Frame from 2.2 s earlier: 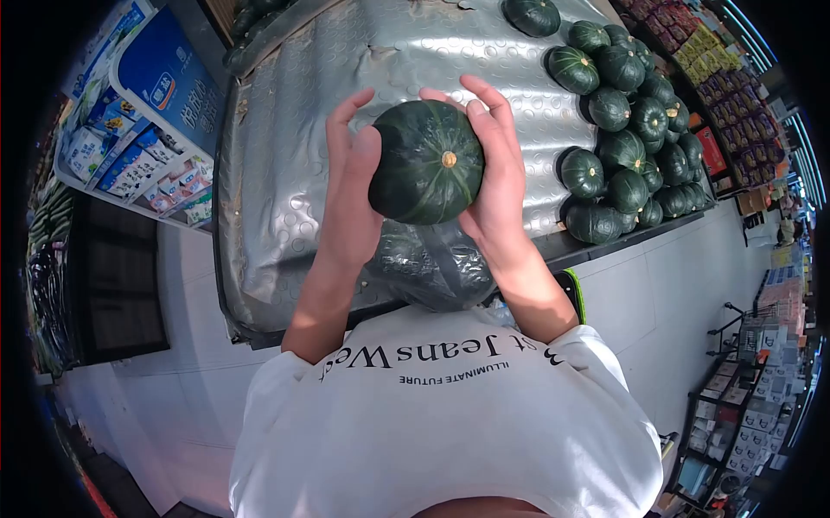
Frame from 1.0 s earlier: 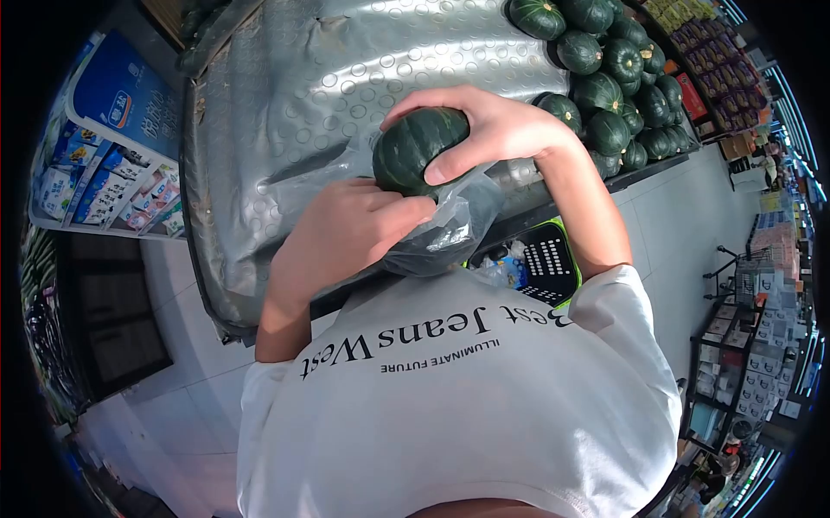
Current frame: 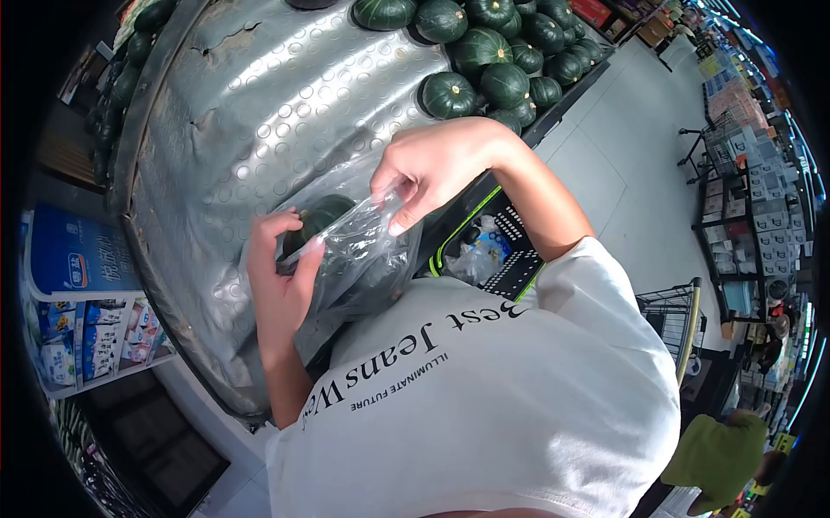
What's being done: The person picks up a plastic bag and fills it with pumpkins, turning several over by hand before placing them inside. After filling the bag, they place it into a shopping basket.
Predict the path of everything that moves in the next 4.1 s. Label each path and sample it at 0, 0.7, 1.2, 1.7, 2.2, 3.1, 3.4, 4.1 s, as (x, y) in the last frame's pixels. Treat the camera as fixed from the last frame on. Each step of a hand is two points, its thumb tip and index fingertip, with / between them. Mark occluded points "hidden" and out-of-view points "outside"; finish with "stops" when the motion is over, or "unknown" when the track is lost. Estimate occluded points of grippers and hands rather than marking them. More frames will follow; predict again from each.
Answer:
dark green pumpkin with a pale stripe: (504, 85) (505, 79) (480, 86) (318, 102) (261, 129) (255, 277) (260, 317) (328, 315)
clear plastic bag of pumpkins: (348, 253) (361, 240) (359, 251) (359, 251) (359, 251) (353, 268) (339, 281) (348, 282)
left hand: (315, 242)/(300, 225) (329, 171)/(326, 182) (438, 40)/(433, 61) (247, 89)/(313, 69) (174, 168)/(264, 182) (246, 269)/(237, 318) (229, 329)/(238, 361) (275, 341)/(289, 363)
right hand: (387, 218)/(365, 184) (487, 89)/(529, 49) (469, 97)/(490, 54) (337, 80)/(341, 4) (252, 132)/(223, 89) (287, 321)/(237, 300) (284, 344)/(240, 328) (360, 203)/(326, 176)

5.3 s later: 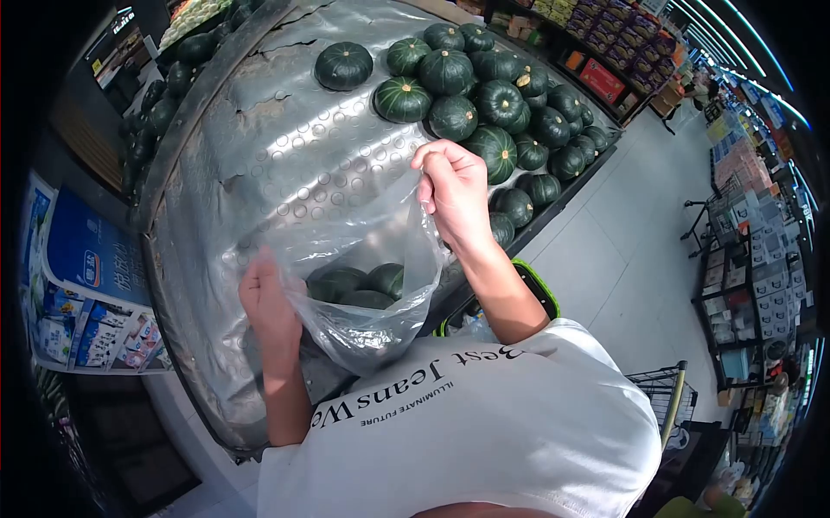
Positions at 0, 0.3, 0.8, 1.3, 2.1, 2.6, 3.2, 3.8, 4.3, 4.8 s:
large dark green pumpkin: (446, 73) (446, 73) (446, 73) (446, 73) (427, 83) (371, 173) (355, 222) (350, 260) (297, 350) (328, 350)
clear plastic bag of pumpkins: (363, 285) (385, 286) (371, 308) (371, 308) (371, 308) (371, 308) (371, 308) (363, 329) (343, 327) (350, 315)
left hand: (263, 252)/(279, 280) (329, 260)/(316, 287) (436, 228)/(427, 211) (428, 207)/(428, 201) (384, 89)/(389, 108) (330, 147)/(395, 176) (300, 172)/(362, 194) (370, 327)/(343, 301) (343, 443)/(301, 406) (284, 367)/(289, 354)
right hand: (423, 155)/(409, 165) (459, 182)/(461, 157) (473, 262)/(492, 209) (461, 216)/(491, 169) (408, 105)/(443, 59) (380, 231)/(369, 104) (379, 290)/(352, 152) (359, 300)/(328, 245) (321, 359)/(280, 322) (410, 238)/(426, 259)

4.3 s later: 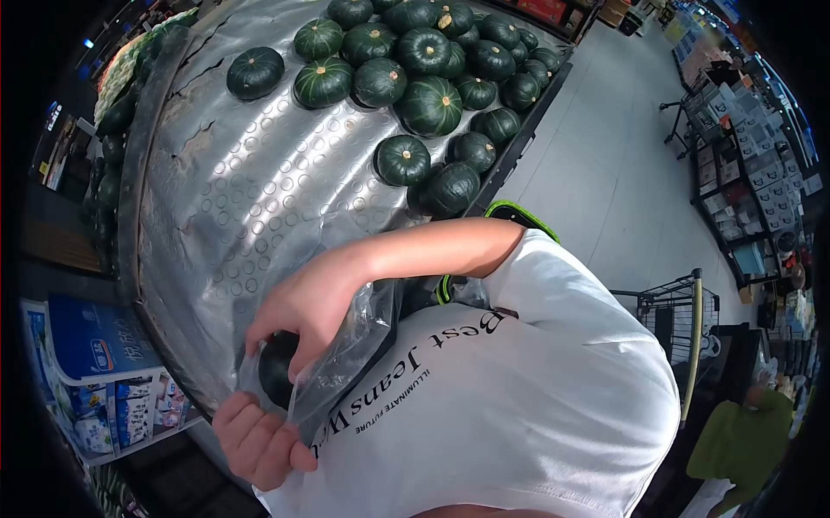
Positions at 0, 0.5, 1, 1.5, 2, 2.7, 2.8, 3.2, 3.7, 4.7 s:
large dark green pumpkin: (285, 368) (306, 364) (297, 348) (289, 332) (300, 331) (315, 330) stops
dark green ribbed pumpkin: (410, 16) (410, 16) (410, 16) (410, 16) (410, 16) (389, 10) (369, 17) (304, 94) (301, 95) (273, 250)
clear plastic bag of pumpkins: (324, 330) (327, 316) (335, 278) (336, 288) (345, 272) (345, 284) stops
left hand: (326, 460)/(287, 429) (248, 403)/(261, 384) (213, 274)/(223, 283) (252, 366)/(232, 310) (236, 270)/(264, 275) (247, 116)/(272, 103) (260, 94)/(287, 89) (268, 95)/(307, 84) (253, 91)/(310, 120) (242, 228)/(250, 209)
right hand: (299, 375)/(256, 350) (345, 227)/(373, 241) (372, 121)/(388, 149) (348, 145)/(377, 175) (366, 49)/(379, 26) (378, 28)/outside (363, 38)/outside (303, 130)/(312, 63) (324, 65)/(318, 52) (302, 278)/(245, 223)

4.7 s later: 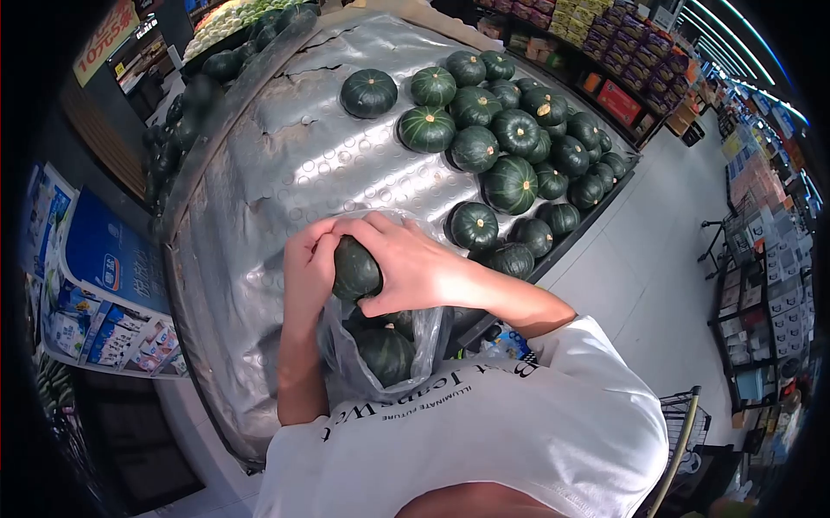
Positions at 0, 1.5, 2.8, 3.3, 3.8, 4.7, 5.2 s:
dark green ribbed pumpkin: (355, 267) (343, 296) hidden hidden hidden hidden hidden
lighter green pumpkin: (433, 87) (428, 84) (361, 246) (358, 270) (365, 292) (400, 250) (400, 250)
clear plastic bag of pumpkins: (386, 324) (386, 304) (376, 338) (392, 339) (388, 328) (392, 309) (406, 300)
left hand: (332, 235)/(346, 222) (344, 218)/(349, 205) (315, 232)/(324, 211) (300, 256)/(325, 238) (339, 274)/(349, 254) (404, 191)/(392, 219) (418, 211)/(416, 198)
right hand: (377, 302)/(343, 234) (416, 101)/(432, 64) (380, 289)/(354, 196) (378, 246)/(398, 262) (384, 244)/(403, 249) (417, 209)/(438, 227) (417, 198)/(428, 212)

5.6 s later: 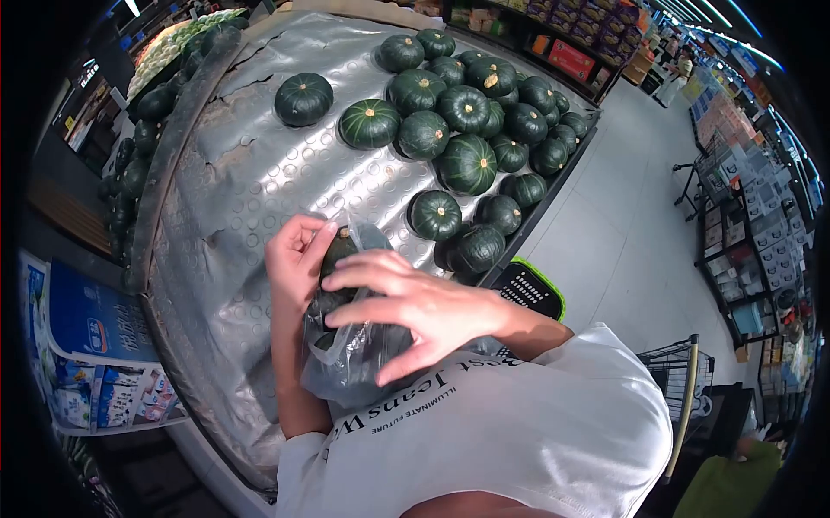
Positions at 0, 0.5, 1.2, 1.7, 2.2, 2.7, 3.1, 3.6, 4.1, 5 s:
large dark green pumpkin: hidden hidden (415, 385) (588, 460) (517, 486) (550, 419) (552, 351) (525, 327) hidden hidden
dark green ribbed pumpkin: hidden hidden (373, 336) (557, 446) (506, 467) (536, 400) (539, 335) hidden hidden hidden
lighter green pumpkin: (350, 256) (350, 256) (410, 287) (565, 373) (531, 454) (542, 388) (539, 332) (522, 313) (519, 311) (524, 304)
clear plastic bag of pumpkins: (357, 317) (351, 311) (395, 335) (556, 421) (519, 458) (545, 397) (546, 334) (524, 314) (515, 313) (513, 314)
left hand: (330, 227)/(329, 231) (304, 251)/(303, 261) (279, 225)/(287, 274) (467, 356)/(464, 413) (519, 457)/(494, 464) (533, 382)/(524, 397) (533, 318)/(528, 330) (522, 298)/(517, 306) (520, 311)/(518, 317) (487, 348)/(480, 345)
right hand: (385, 378)/(340, 324) (366, 380)/(386, 361) (432, 352)/(480, 372) (638, 400)/(644, 423) (566, 468)/(571, 485) (574, 391)/(585, 400) (565, 332)/(574, 336) (536, 317)/(543, 317) (535, 298)/(538, 299) (516, 317)/(519, 309)

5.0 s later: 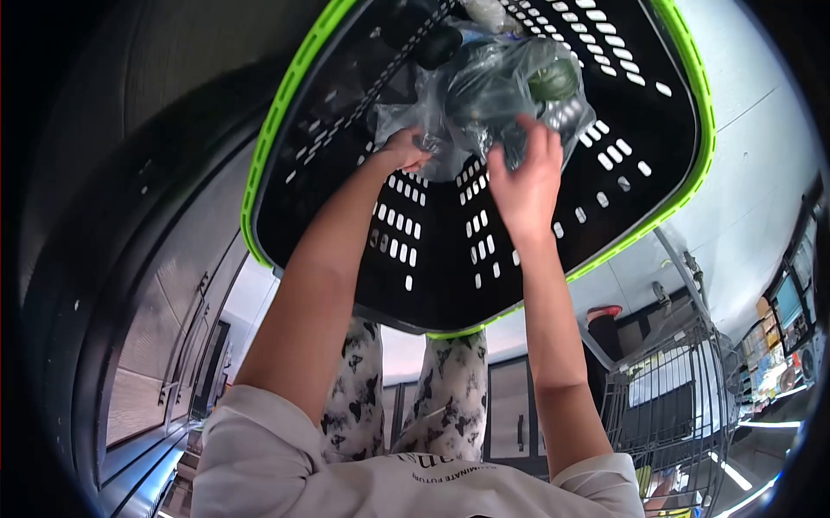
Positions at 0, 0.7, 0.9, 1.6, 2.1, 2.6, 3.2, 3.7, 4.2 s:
lighter green pumpkin: (554, 80) (554, 80) (537, 83) (565, 100) (555, 84) hidden hidden hidden hidden
clear plastic bag of pumpkins: (512, 97) (512, 97) (485, 109) (496, 118) (479, 107) stops
empty clear plastic bag: (418, 127) (406, 146) (396, 138) (412, 196) (436, 435) hidden hidden hidden hidden
left hand: (432, 158)/(424, 138) (406, 215)/(409, 214) (400, 189)/(388, 175) (387, 211)/(384, 209) (333, 480)/(340, 467) unknown
right hand: (499, 148)/(520, 119) (478, 236)/(517, 188) (488, 171)/(556, 134) (508, 205)/(524, 220) (500, 212)/(523, 183) unknown

